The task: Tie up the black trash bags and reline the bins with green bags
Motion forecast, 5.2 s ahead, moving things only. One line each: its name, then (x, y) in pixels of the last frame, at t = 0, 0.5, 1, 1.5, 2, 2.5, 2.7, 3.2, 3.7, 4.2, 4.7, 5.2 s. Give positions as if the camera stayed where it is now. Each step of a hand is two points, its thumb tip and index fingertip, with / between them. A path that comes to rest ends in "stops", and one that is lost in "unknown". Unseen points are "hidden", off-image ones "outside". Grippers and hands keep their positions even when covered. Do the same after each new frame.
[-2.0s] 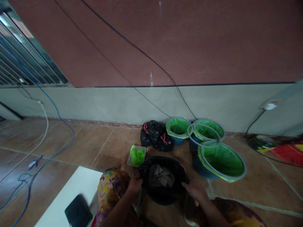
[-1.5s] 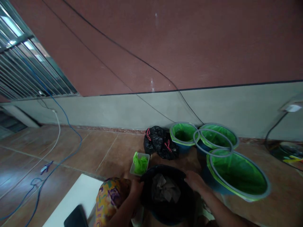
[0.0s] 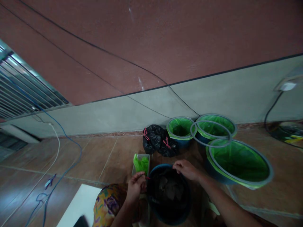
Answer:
left hand: (145, 176)/(144, 173) (152, 173)/(151, 171) (154, 163)/(153, 162) (185, 182)/(179, 180) (169, 192)/(169, 195) (165, 171)/(166, 172) (163, 166)/(163, 164) (158, 167)/(156, 160) (161, 177)/(162, 183) (166, 169)/(166, 175) (156, 165)/(155, 171) (161, 165)/(160, 172)
right hand: (174, 166)/(174, 172) (169, 166)/(169, 171) (171, 161)/(169, 162) (172, 159)/(171, 160) (178, 152)/(177, 151) (173, 156)/(170, 154) (167, 168)/(164, 162) (163, 166)/(165, 172) (162, 164)/(164, 171) (162, 166)/(165, 173) (182, 174)/(179, 170) (166, 171)/(169, 178)

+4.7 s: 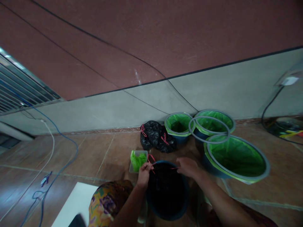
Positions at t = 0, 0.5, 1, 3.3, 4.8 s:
left hand: (153, 163)/(152, 169) (159, 163)/(157, 169) (161, 164)/(161, 168) (164, 167)/(166, 169) (163, 165)/(164, 169)
right hand: (180, 171)/(177, 167) (164, 169)/(166, 176) (162, 169)/(163, 175) (165, 170)/(161, 172) (168, 166)/(169, 171)

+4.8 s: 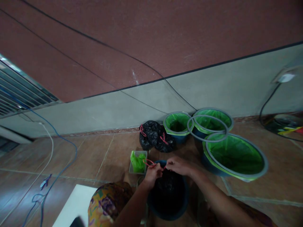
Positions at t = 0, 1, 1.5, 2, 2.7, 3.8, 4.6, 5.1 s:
black trash bag with red drawstring: (168, 190) (168, 192) (168, 192) (169, 193) (169, 194) (168, 196) (164, 189) (158, 164)
left hand: (162, 165)/(163, 169) (165, 168)/(163, 172) (163, 173)/(164, 172) (161, 168)/(164, 170) (162, 173)/(161, 180) (160, 188)/(166, 185) (160, 176)/(163, 168) (155, 164)/(143, 143)

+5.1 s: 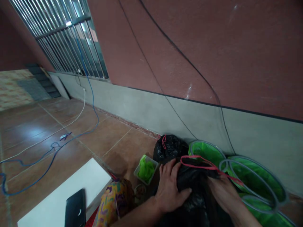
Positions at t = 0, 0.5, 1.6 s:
black trash bag with red drawstring: (195, 199) (180, 143) (178, 143)
left hand: (189, 194)/(181, 163) (176, 145)/(171, 134) (174, 151)/(176, 144)

